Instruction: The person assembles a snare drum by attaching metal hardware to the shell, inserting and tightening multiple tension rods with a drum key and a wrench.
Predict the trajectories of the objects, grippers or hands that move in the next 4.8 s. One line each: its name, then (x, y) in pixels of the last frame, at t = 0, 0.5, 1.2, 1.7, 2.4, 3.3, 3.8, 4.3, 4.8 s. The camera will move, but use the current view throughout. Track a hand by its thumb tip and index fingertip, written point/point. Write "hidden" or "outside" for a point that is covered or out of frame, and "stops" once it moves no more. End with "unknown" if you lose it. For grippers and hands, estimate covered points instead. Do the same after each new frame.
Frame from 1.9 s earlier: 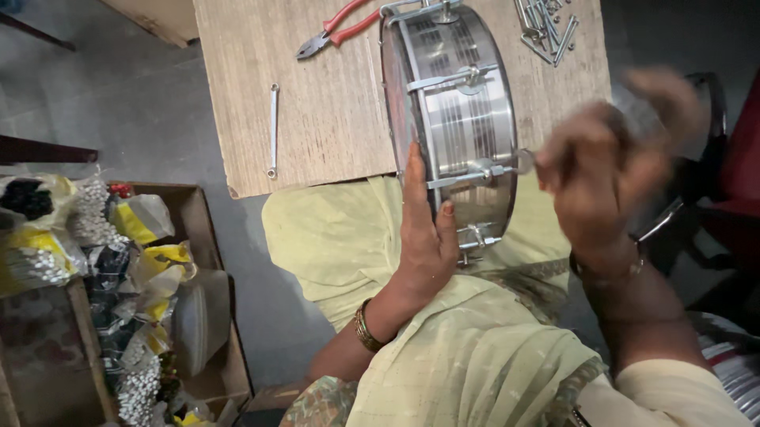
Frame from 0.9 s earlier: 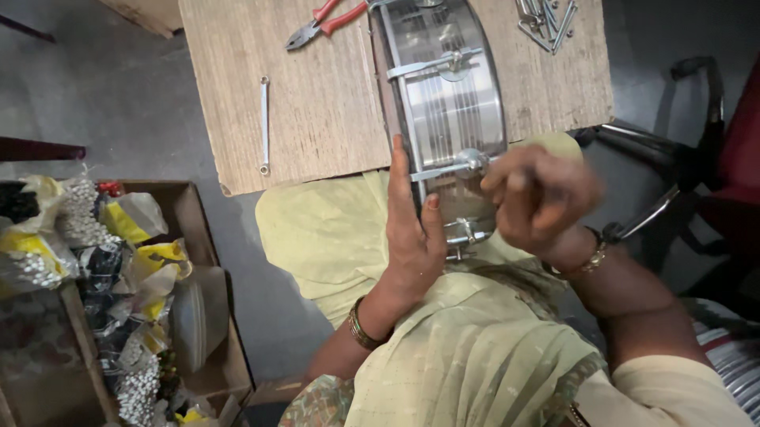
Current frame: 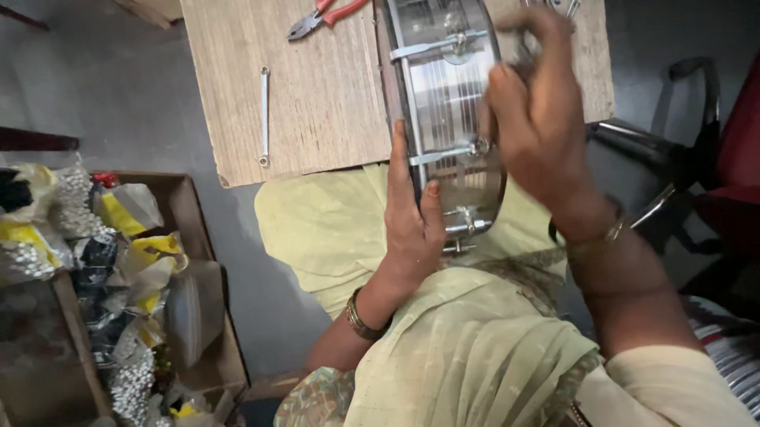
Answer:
chrome snare drum: (442, 116) (463, 118) (463, 116) (445, 114) (446, 115) (448, 118) (452, 119) (448, 117) (465, 122)
open-ended steel wrench: (505, 89) (529, 122) (555, 179) (573, 143) (588, 134) (541, 150) (574, 114) (511, 81) (533, 81)
left hand: (430, 179)/(397, 130) (455, 199)/(427, 150) (441, 189)/(408, 139) (424, 173)/(392, 125) (432, 177)/(398, 129) (431, 178)/(397, 129) (434, 177)/(400, 128) (428, 176)/(395, 129) (443, 85)/(401, 17)
right hand: (497, 75)/(505, 36) (528, 105)/(536, 64) (534, 163)/(566, 145) (570, 137)/(606, 107) (593, 133)/(614, 102) (526, 141)/(555, 114) (570, 96)/(607, 54) (513, 47)/outside (519, 70)/(530, 34)

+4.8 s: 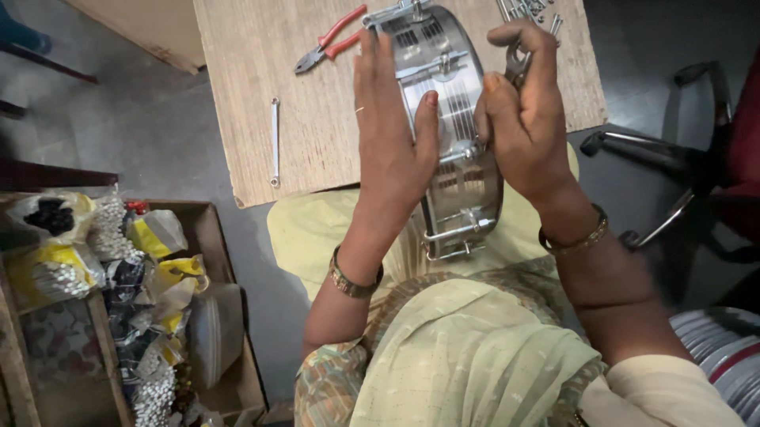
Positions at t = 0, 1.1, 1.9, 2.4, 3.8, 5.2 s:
chrome snare drum: (449, 128) (440, 117) (437, 125) (435, 128) (422, 151) (408, 108)
open-ended steel wrench: (505, 89) (526, 111) (488, 99) (517, 64) hidden hidden
left hand: (428, 97)/(386, 41) (422, 155)/(384, 97) (420, 159)/(377, 106) (419, 163)/(376, 111) (377, 187)/(335, 141) (386, 143)/(353, 90)
right hand: (491, 79)/(498, 48) (520, 115)/(540, 91) (468, 82)/(484, 51) (504, 51)/outside (460, 185)/(450, 181) (480, 132)/(476, 131)

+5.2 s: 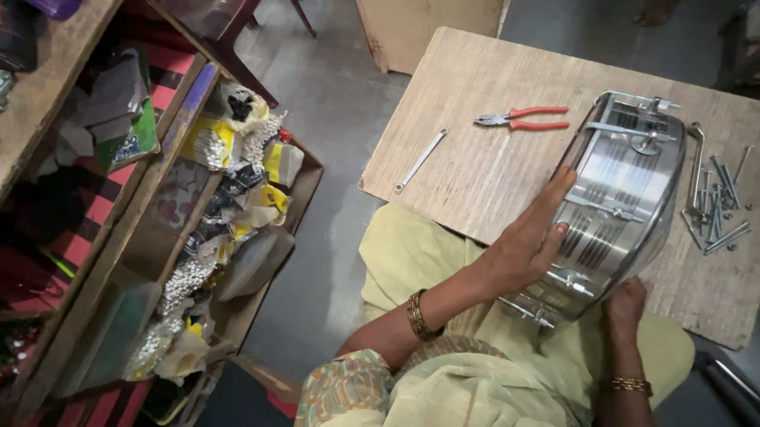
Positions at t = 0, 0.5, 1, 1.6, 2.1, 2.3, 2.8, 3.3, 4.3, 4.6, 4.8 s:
chrome snare drum: (606, 211) (606, 192) (598, 183) (600, 207) (605, 202) (615, 208) (628, 211) (630, 220) (634, 218) (642, 218) (634, 219)
open-ended steel wrench: hidden outside (670, 208) (662, 182) (686, 232) (678, 245) (738, 247) (699, 209) (746, 241) (711, 264) (704, 223)
left hand: (561, 225)/(568, 171) (568, 195)/(557, 139) (563, 196)/(552, 148) (574, 231)/(566, 174) (572, 231)/(556, 175) (576, 234)/(561, 176) (584, 238)/(572, 182) (583, 256)/(575, 201) (590, 251)/(583, 196) (594, 256)/(588, 200) (593, 256)/(586, 201)
right hand: (608, 268)/(603, 264) outside (683, 210)/(717, 192) (665, 153)/(673, 130) (704, 215)/(699, 223) (664, 227)/(695, 216) (750, 234)/outside (703, 188)/(698, 163) (737, 230)/outside (692, 252)/(730, 243) (705, 207)/(730, 182)

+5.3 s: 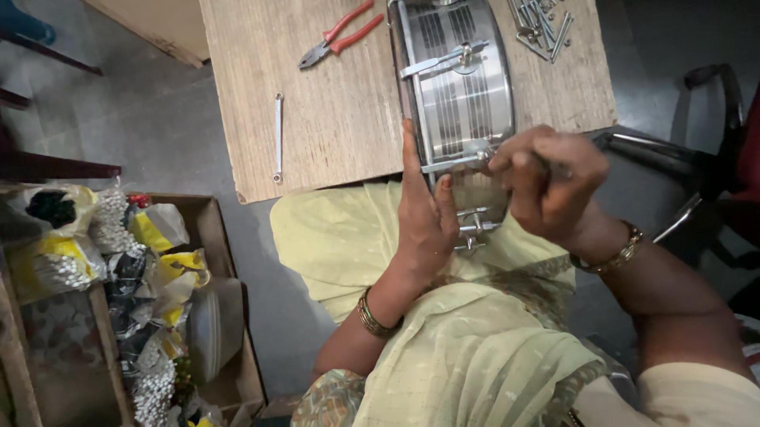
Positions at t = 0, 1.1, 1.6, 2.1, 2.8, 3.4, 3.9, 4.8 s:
chrome snare drum: (457, 119) (451, 120) (449, 116) (443, 114) (446, 121) (450, 135) (452, 140) (462, 141)
open-ended steel wrench: (528, 164) (496, 89) (520, 164) (562, 140) (519, 96) (593, 151) (513, 98) (535, 81)
left hand: (444, 176)/(403, 130) (442, 178)/(400, 133) (442, 177)/(399, 132) (426, 162)/(382, 120) (439, 182)/(394, 137) (429, 169)/(387, 117) (442, 185)/(401, 134) (455, 194)/(425, 176)
right hand: (522, 143)/(536, 129) (487, 67)/(489, 33) (509, 149)/(526, 133) (554, 126)/(580, 103) (506, 79)/(514, 46) (589, 145)/(618, 117) (497, 86)/(501, 45) (535, 49)/(543, 7)

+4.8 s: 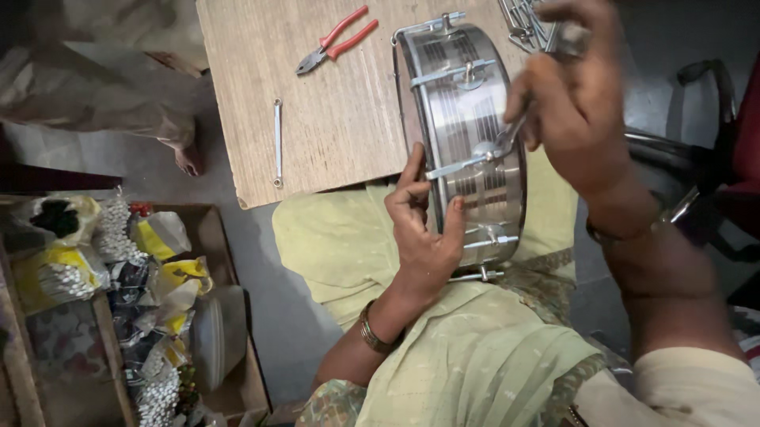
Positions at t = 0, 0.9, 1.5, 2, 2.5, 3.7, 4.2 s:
open-ended steel wrench: (537, 89) (561, 130) (579, 153) (498, 103) (506, 112) (537, 164) (531, 104)
left hand: (456, 200)/(426, 183) (437, 202)/(400, 160) (450, 206)/(416, 162) (451, 206)/(417, 161) (451, 207)/(416, 161) stops
right hand: (537, 58)/(545, 16) (551, 110)/(569, 79) (572, 139)/(599, 115) (486, 80)/(477, 44) (503, 97)/(503, 60) (544, 134)/(562, 107) (529, 90)/(537, 43)

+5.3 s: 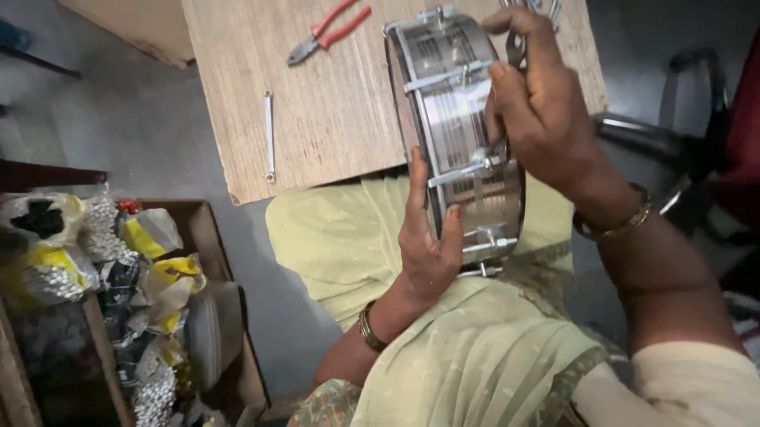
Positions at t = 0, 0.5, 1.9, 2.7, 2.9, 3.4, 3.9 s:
chrome snare drum: (458, 142) (467, 155) (422, 155) (434, 124) (442, 110) (442, 107) (449, 107)
open-ended steel wrench: (505, 95) (528, 93) hidden hidden (576, 62) (551, 124) (538, 120)
left hand: (452, 208)/(416, 161) (450, 145)/(391, 80) (355, 131)/(346, 119) (416, 162)/(412, 139) (427, 152)/(427, 127) (433, 134)/(435, 117) (447, 143)/(449, 124)
right hand: (499, 72)/(493, 30) (531, 61)/(535, 13) (461, 156)/(456, 159) (508, 103)/(502, 110) (578, 47)/(580, 38) (569, 110)/(600, 82) (522, 103)/(535, 84)

